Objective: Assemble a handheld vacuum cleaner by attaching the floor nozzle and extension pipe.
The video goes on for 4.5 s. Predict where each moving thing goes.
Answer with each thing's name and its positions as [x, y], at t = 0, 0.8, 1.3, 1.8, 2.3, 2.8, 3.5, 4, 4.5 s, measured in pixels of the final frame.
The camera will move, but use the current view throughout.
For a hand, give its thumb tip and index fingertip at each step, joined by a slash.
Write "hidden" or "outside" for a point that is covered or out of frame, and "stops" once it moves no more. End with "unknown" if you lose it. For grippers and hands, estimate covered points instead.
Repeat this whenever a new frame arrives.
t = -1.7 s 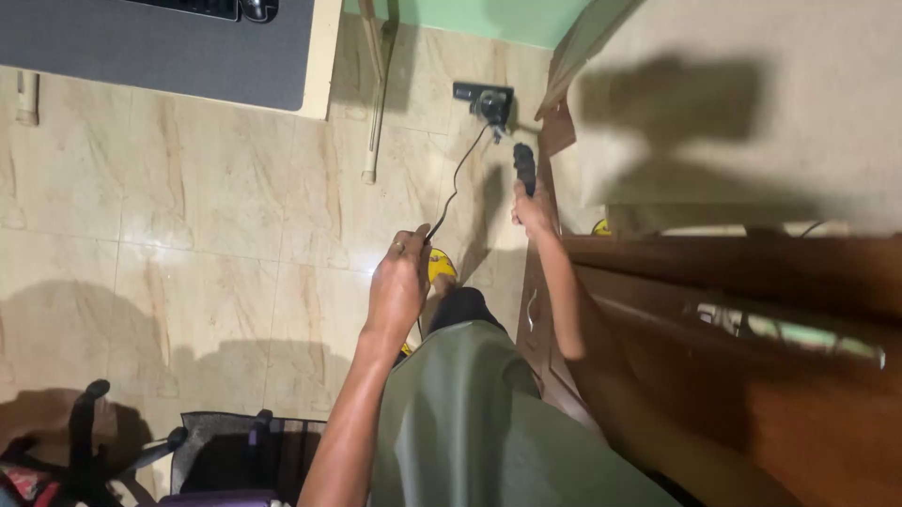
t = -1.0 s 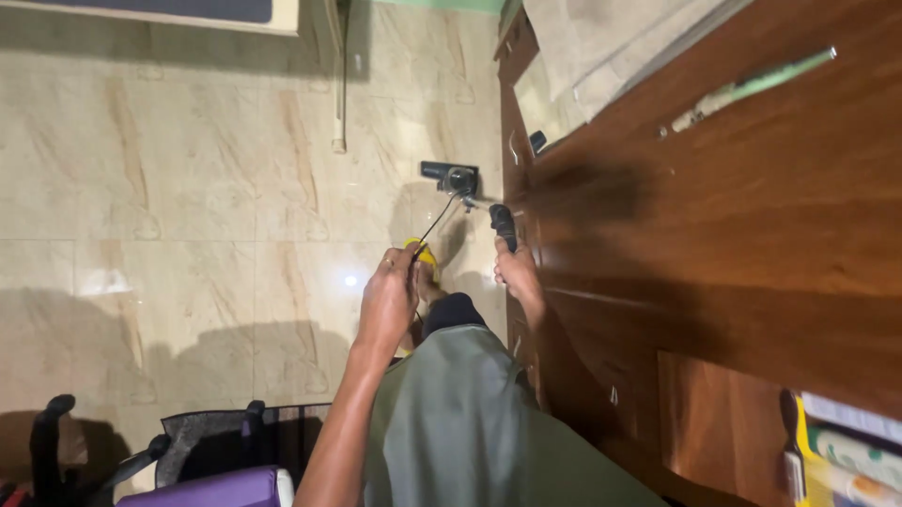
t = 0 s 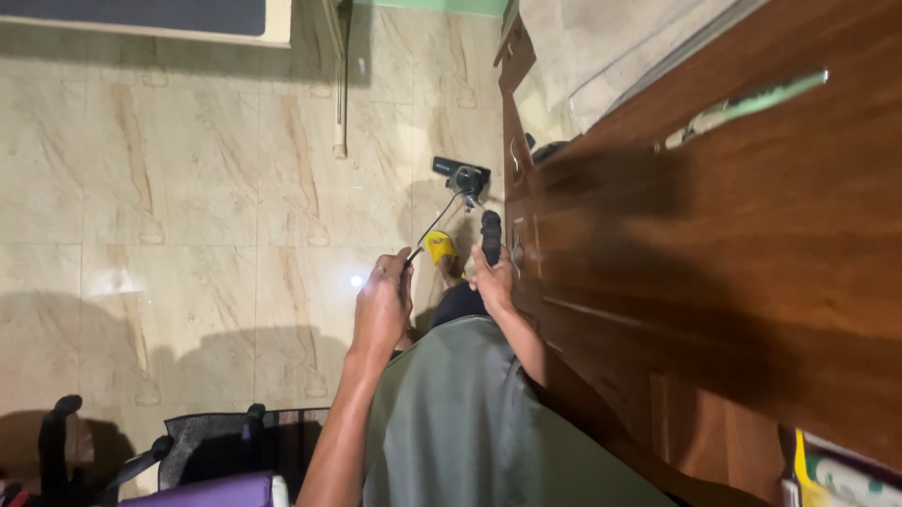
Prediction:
black stick vacuum cleaner: [471, 189] [480, 56] [478, 20] [474, 50] [451, 164] [435, 282] [425, 242] [427, 125] [422, 39]
black power cord: [430, 230] [456, 78] [454, 59] [430, 95] [386, 236] [388, 331] [373, 298] [361, 171] [361, 103]
left hand: [408, 268]/[407, 251] [459, 150]/[446, 118] [443, 144]/[442, 109] [427, 173]/[420, 134] [373, 283]/[373, 263] [380, 350]/[381, 327] [360, 333]/[359, 313] [349, 221]/[346, 204] [343, 174]/[335, 154]
right hand: [474, 247]/[482, 246] [468, 163]/[481, 157] [479, 117]/[487, 119] [478, 139]/[479, 150] [468, 227]/[473, 231] [474, 320]/[479, 324] [465, 281]/[469, 287] [457, 172]/[463, 180] [450, 86]/[455, 94]

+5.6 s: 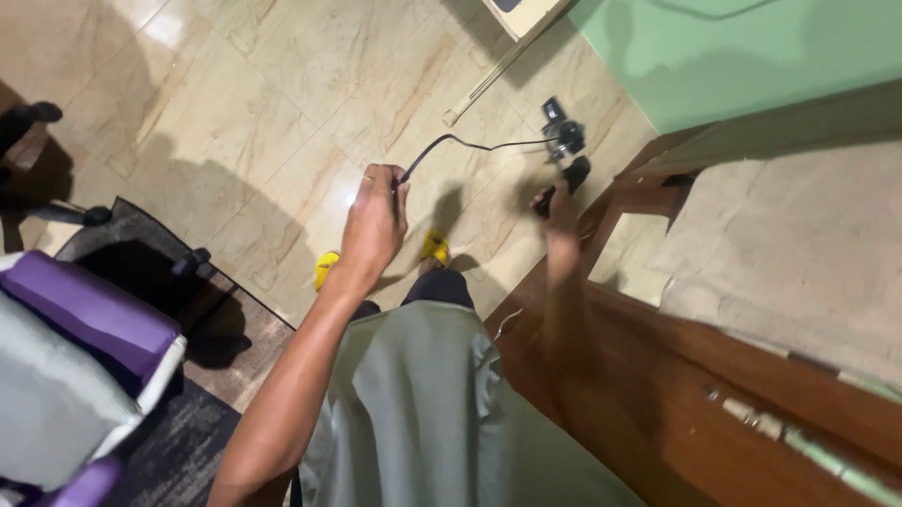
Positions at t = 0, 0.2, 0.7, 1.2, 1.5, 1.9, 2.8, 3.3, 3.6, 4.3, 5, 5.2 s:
black stick vacuum cleaner: [567, 142] [520, 179] [423, 251] [442, 241] [497, 179] [555, 103] [586, 32] [542, 82] [486, 133] [380, 233] [454, 162] [489, 126]
black power cord: [447, 137] [416, 168] [339, 244] [384, 233] [413, 180] [487, 132] [465, 94] [402, 93] [318, 125] [282, 213] [351, 119] [391, 93]
left hand: [405, 184]/[398, 175] [375, 213]/[370, 202] [317, 274]/[313, 262] [343, 268]/[339, 257] [387, 210]/[379, 205] [432, 156]/[425, 149] [394, 155]/[386, 162] [350, 142]/[345, 140] [270, 165]/[273, 160] [249, 229]/[255, 219] [305, 146]/[302, 145] [343, 118]/[341, 117]
right hand: [557, 176]/[551, 188] [515, 213]/[509, 221] [426, 310]/[427, 314] [431, 312]/[432, 314] [481, 246]/[479, 251] [535, 160]/[531, 172] [570, 82]/[569, 90] [529, 144]/[530, 151] [477, 196]/[476, 201] [371, 307]/[376, 310] [425, 241]/[429, 239] [466, 196]/[465, 203]

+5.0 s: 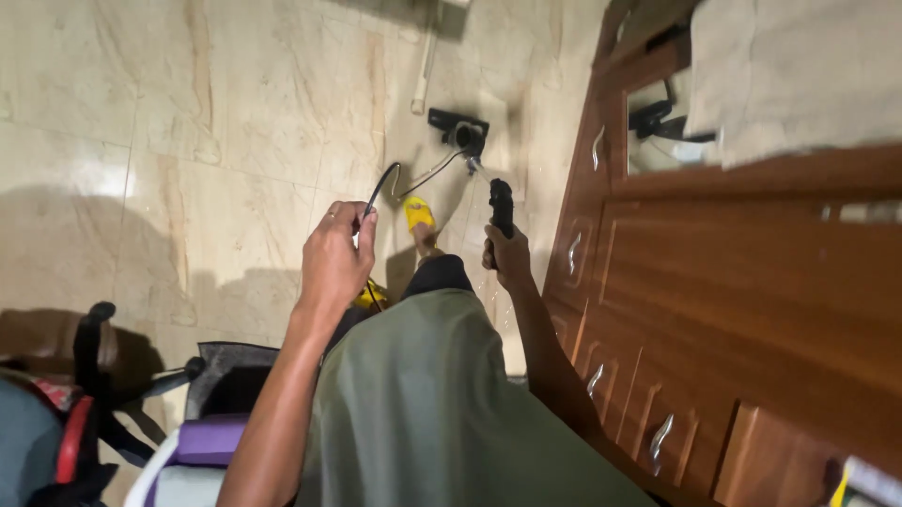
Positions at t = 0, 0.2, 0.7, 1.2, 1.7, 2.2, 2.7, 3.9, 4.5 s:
black stick vacuum cleaner: [471, 145] [481, 94] outside outside [495, 1] [440, 136] [385, 241] [354, 216] [310, 236]
black power cord: [393, 168] [411, 123] [415, 53] [432, 43] [406, 86] [316, 224] [278, 296] [236, 321] [182, 299]
left hand: [372, 215]/[367, 215] [387, 171]/[382, 171] [398, 119]/[393, 121] [414, 105]/[411, 106] [386, 145]/[383, 146] [296, 270]/[294, 265] [261, 338]/[258, 332] [220, 367]/[221, 358] [168, 352]/[170, 343]
right hand: [487, 228]/[488, 224] [496, 168]/[499, 174] [513, 54]/[517, 64] outside/[525, 7] [517, 54]/[522, 65] [465, 192]/[466, 197] [412, 298]/[416, 297] [380, 277]/[386, 277] [361, 287]/[363, 286]

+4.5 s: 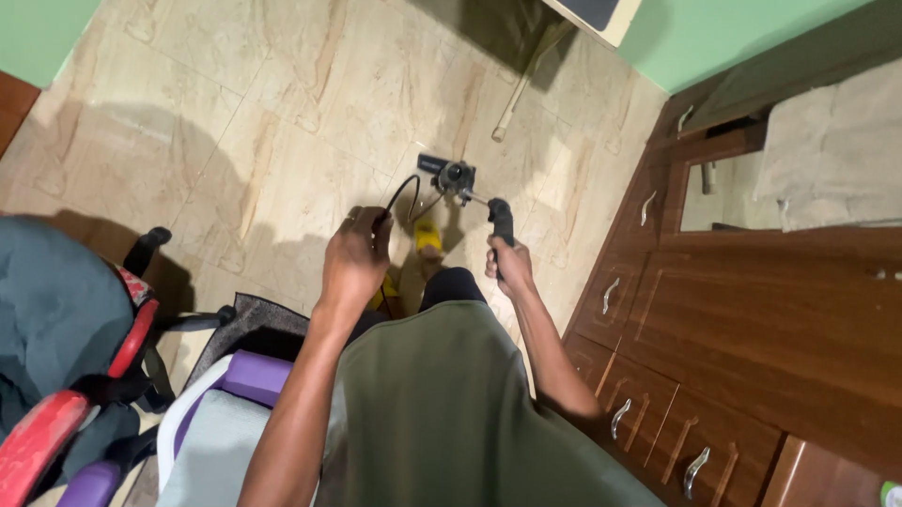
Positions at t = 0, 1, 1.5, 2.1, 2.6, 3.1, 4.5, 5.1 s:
black stick vacuum cleaner: [459, 184] [502, 3] [532, 39] [509, 5] [430, 93] [388, 161] outside [502, 1]
black power cord: [413, 179] outside outside outside [327, 88] [315, 133] outside outside
left hand: [384, 221]/[383, 216] [421, 28]/[411, 12] [425, 18]/[422, 15] [386, 52]/[383, 47] [308, 128]/[305, 120] [298, 168]/[292, 157] outside outside
right hand: [491, 239]/[488, 241] [502, 75]/[505, 80] [515, 60]/[519, 66] [506, 60]/[508, 68] [435, 148]/[432, 156] [409, 227]/[410, 231] [477, 35]/[479, 41] [485, 9]/[487, 16]

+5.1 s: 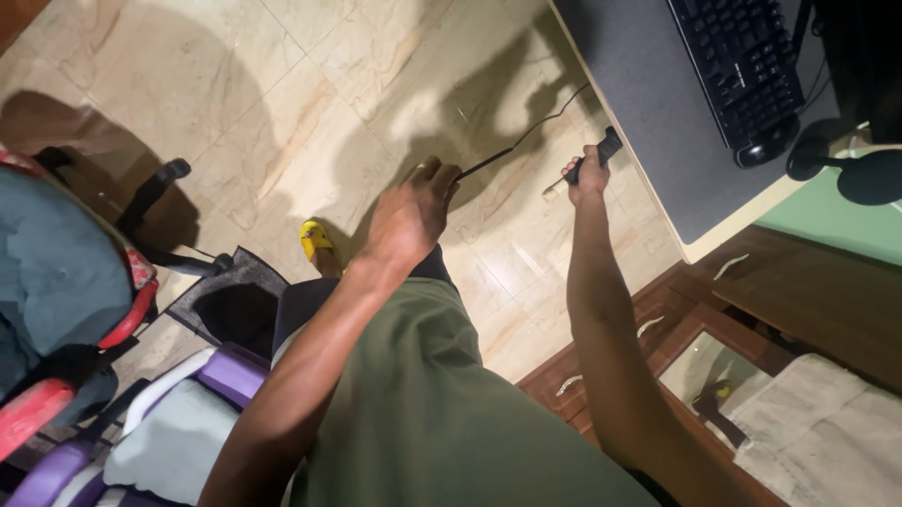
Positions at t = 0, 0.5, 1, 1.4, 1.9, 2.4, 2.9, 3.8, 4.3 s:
black stick vacuum cleaner: [607, 145] [560, 128] [440, 215] [386, 273] [437, 235] [545, 127] [572, 99] [560, 74] [426, 141]
black power cord: [512, 148] [416, 191] [305, 268] [306, 305] [362, 258] [450, 169] [477, 129] [405, 142] [243, 180]
left hand: [455, 186]/[456, 170] [361, 224]/[363, 214] [257, 291]/[257, 278] [265, 321]/[266, 307] [310, 277]/[313, 267] [390, 202]/[391, 191] [421, 179]/[422, 166] [356, 189]/[359, 177] [194, 212]/[194, 199]
right hand: [586, 145]/[585, 148] [528, 193]/[526, 198] [413, 287]/[414, 287] [371, 344]/[373, 346] [407, 309]/[407, 310] [486, 211]/[485, 215] [522, 141]/[521, 146] [514, 136]/[515, 139] [391, 216]/[392, 220]

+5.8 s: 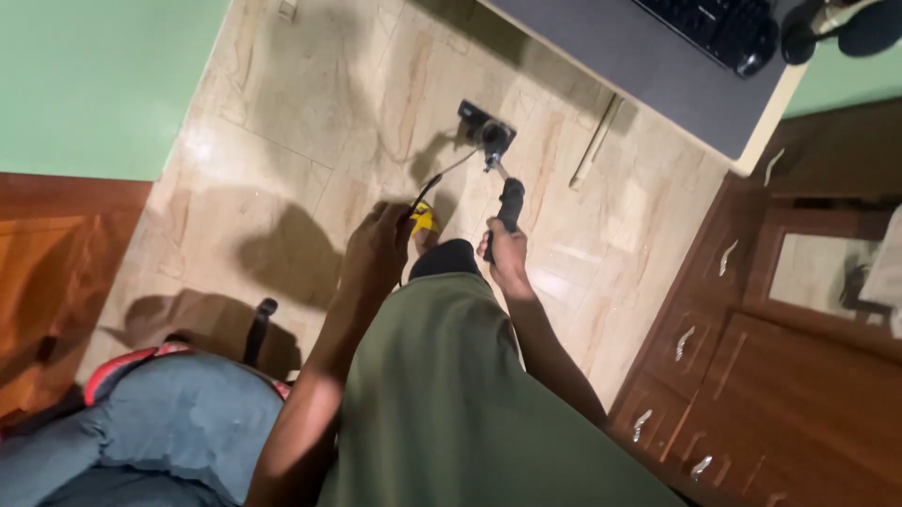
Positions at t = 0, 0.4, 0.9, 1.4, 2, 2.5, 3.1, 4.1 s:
black stick vacuum cleaner: [495, 145] [532, 60] [550, 87] [551, 80] [506, 59] [428, 172] [389, 252] [484, 62]
black power cord: [438, 177] [475, 91] [487, 69] [469, 74] [414, 125] [326, 241] [329, 277] [403, 109]
left hand: [410, 217]/[408, 208] [449, 144]/[444, 137] [459, 121]/[455, 116] [441, 130]/[436, 121] [388, 179]/[385, 173] [302, 278]/[297, 269] [309, 300]/[309, 288] [370, 155]/[367, 151]
right hand: [490, 221]/[490, 224] [518, 147]/[518, 152] [526, 111]/[528, 114] [528, 98]/[541, 98] [481, 137]/[488, 141] [420, 243]/[425, 248] [397, 325]/[401, 329] [463, 153]/[466, 160]

